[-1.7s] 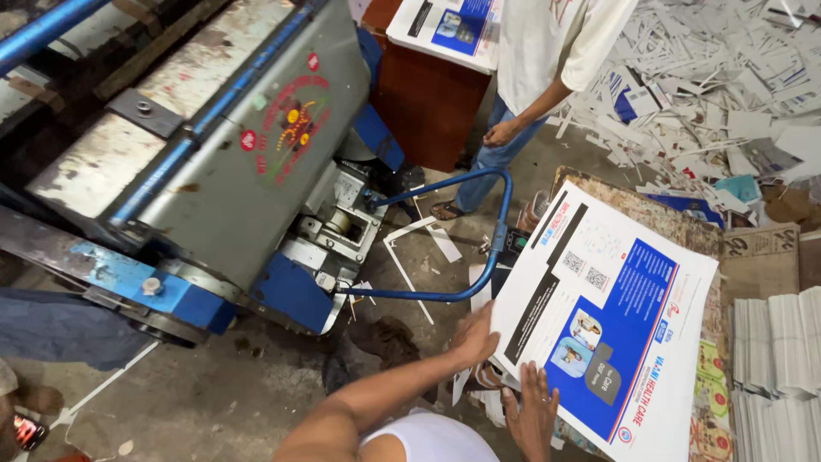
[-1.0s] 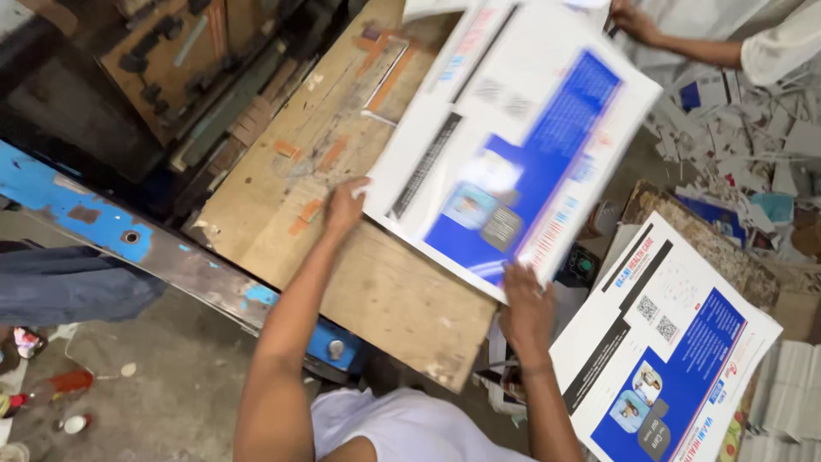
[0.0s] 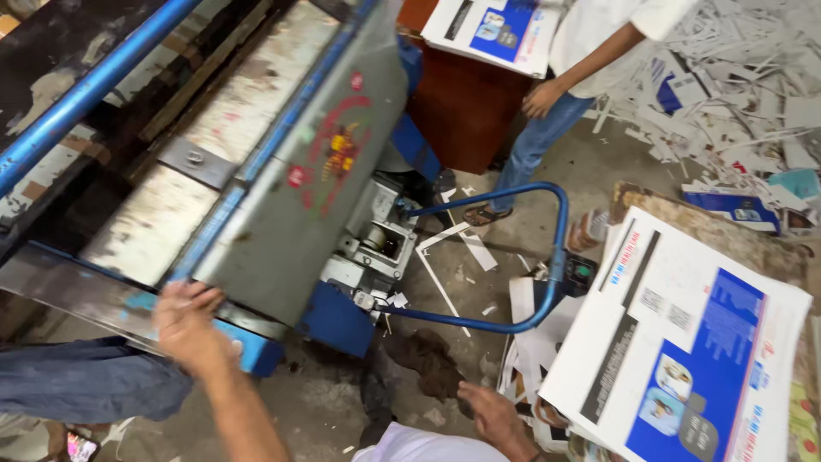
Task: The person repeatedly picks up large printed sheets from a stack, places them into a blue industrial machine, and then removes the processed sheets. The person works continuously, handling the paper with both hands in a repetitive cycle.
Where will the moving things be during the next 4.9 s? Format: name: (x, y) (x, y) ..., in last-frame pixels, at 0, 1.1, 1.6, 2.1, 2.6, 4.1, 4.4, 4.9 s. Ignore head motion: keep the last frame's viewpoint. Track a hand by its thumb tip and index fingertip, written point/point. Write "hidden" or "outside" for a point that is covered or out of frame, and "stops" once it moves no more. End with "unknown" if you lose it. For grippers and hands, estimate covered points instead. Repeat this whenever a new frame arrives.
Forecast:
blue and white printed sheet: (677, 346) (700, 289) (381, 176) (309, 150) hidden hidden hidden hidden
blue and white printed sheet: hidden (694, 353) (694, 353) (694, 353) (689, 359) (384, 169) (350, 162) hidden
left hand: (188, 297)/(178, 286) (544, 356)/(560, 322) (282, 239)/(282, 230) (203, 229)/(197, 224) (356, 280)/(363, 264) (285, 232)/(286, 224) (238, 220)/(234, 215) (238, 277)/(230, 253)
right hand: (481, 412)/(464, 395) (616, 450)/(655, 426) (431, 282)/(418, 254) (486, 308)/(488, 304) (566, 418)/(552, 399) (433, 274)/(416, 245) (454, 274)/(453, 268) (493, 394)/(479, 386)

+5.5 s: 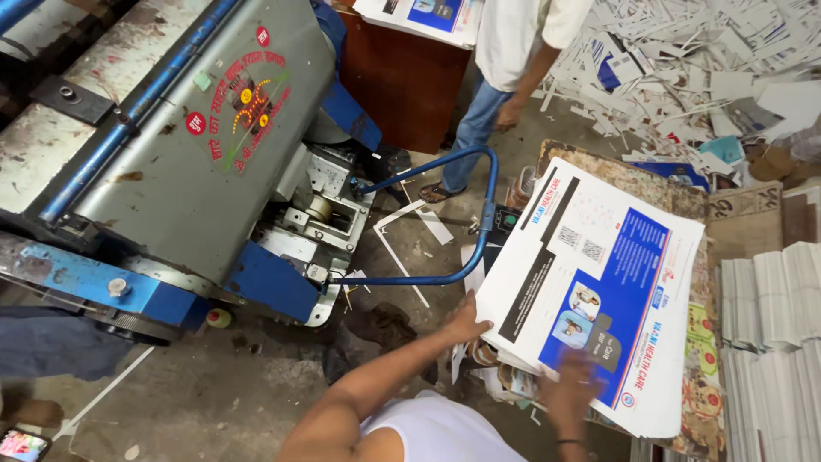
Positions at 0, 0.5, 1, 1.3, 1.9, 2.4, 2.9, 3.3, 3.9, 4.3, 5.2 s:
blue and white printed sheet: (593, 293) (590, 223) (306, 130) (265, 125) hidden hidden (198, 120) (198, 120) hidden hidden hidden
blue and white printed sheet: hidden (585, 287) (585, 287) (585, 287) (585, 287) (585, 284) (592, 253) (391, 143) (418, 0) stops
blue and white printed sheet: hidden hidden hidden hidden hidden hidden (588, 281) (588, 281) (588, 281) (588, 281) (575, 253)
left hand: (485, 318)/(484, 291) (435, 265)/(452, 228) (208, 199)/(209, 192) (149, 191)/(148, 186) (122, 245)/(119, 225) (483, 314)/(482, 285) (484, 277)/(498, 238) (260, 203)/(260, 188) (101, 208)/(99, 203) (91, 255)/(89, 234) (529, 286)/(535, 257)
right hand: (544, 364)/(579, 346) (512, 348)/(554, 335) (348, 228)/(334, 202) (327, 220)/(322, 206) (416, 359)/(404, 349) (590, 369)/(599, 361) (520, 355)/(564, 339) (424, 269)/(410, 235) (401, 245)/(404, 239) (411, 341)/(400, 327) (529, 359)/(560, 337)

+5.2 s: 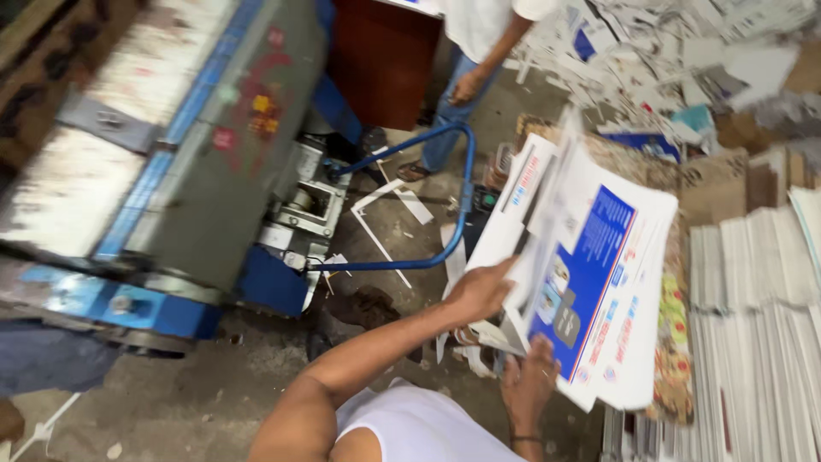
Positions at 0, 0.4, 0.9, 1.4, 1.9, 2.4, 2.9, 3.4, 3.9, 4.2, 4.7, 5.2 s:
blue and white printed sheet: (558, 250) (497, 126) (275, 128) hidden hidden hidden outside outside outside outside outside hidden
blue and white printed sheet: (603, 282) (603, 282) (603, 282) (603, 282) (603, 282) (592, 269) (460, 115) (278, 122) hidden hidden hidden outside
blue and white printed sheet: hidden hidden hidden hidden hidden hidden (585, 270) (585, 270) (585, 270) (585, 270) (586, 281) (545, 150)
left hand: (509, 287)/(516, 257) (302, 205)/(309, 184) (152, 192)/(147, 185) outside (382, 255)/(391, 250) (514, 289)/(517, 258) (279, 195)/(281, 176) (146, 184)/(141, 177) outside (277, 220)/(285, 207) (490, 294)/(484, 268) (351, 231)/(366, 213)
right hand: (510, 359)/(541, 336) (464, 294)/(479, 261) (303, 220)/(295, 199) (411, 298)/(415, 285) (609, 331)/(614, 322) (517, 359)/(543, 334) (449, 279)/(451, 244) (316, 213)/(310, 194) (401, 309)/(402, 303) (512, 332)/(504, 319) (505, 361)/(529, 332) (484, 316)/(518, 295)

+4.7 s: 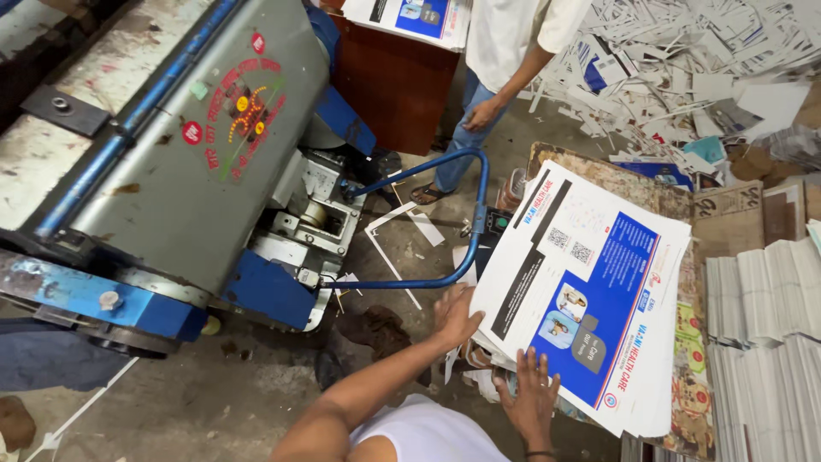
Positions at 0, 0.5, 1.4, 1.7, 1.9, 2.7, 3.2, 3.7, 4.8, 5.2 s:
blue and white printed sheet: (584, 295) (554, 169) (403, 11) stops
blue and white printed sheet: hidden (556, 270) (556, 270) (556, 270) (569, 275) (567, 256) (345, 114) (240, 117) hidden hidden
blue and white printed sheet: hidden hidden hidden hidden hidden (610, 293) (610, 293) (610, 293) (577, 289) (601, 241)
left hand: (485, 309)/(479, 283) (339, 245)/(354, 228) (80, 208)/(75, 203) (67, 267)/(59, 250) (248, 234)/(258, 222) (507, 299)/(515, 263) (243, 206)/(245, 193) (126, 199)/(127, 201) (488, 321)/(478, 287) (505, 292)/(516, 251)
right hand: (502, 378)/(526, 348) (477, 331)/(511, 309) (377, 265)/(378, 259) (406, 338)/(393, 323) (481, 354)/(471, 343) (518, 372)/(552, 349) (413, 258)/(393, 230) (342, 233)/(339, 222) (529, 377)/(562, 348) (533, 363)/(566, 344)

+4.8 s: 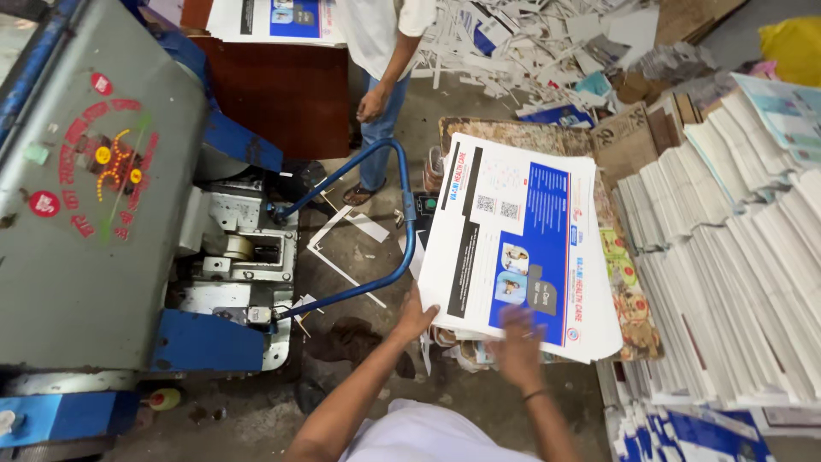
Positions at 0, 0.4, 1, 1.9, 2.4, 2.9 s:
blue and white printed sheet: (520, 244) (524, 195) (261, 183) hidden hidden hidden
blue and white printed sheet: hidden (541, 239) (541, 239) (541, 239) (531, 233) (507, 200)
left hand: (437, 302)/(418, 273) (424, 274)/(423, 233) (115, 291)/(117, 282) (26, 360)/(4, 331) (433, 302)/(429, 281) (400, 270)/(398, 230)
right hand: (487, 341)/(508, 305) (484, 328)/(507, 300) (285, 264)/(258, 248) (396, 361)/(381, 354) (525, 319)/(544, 282) (480, 325)/(504, 296)

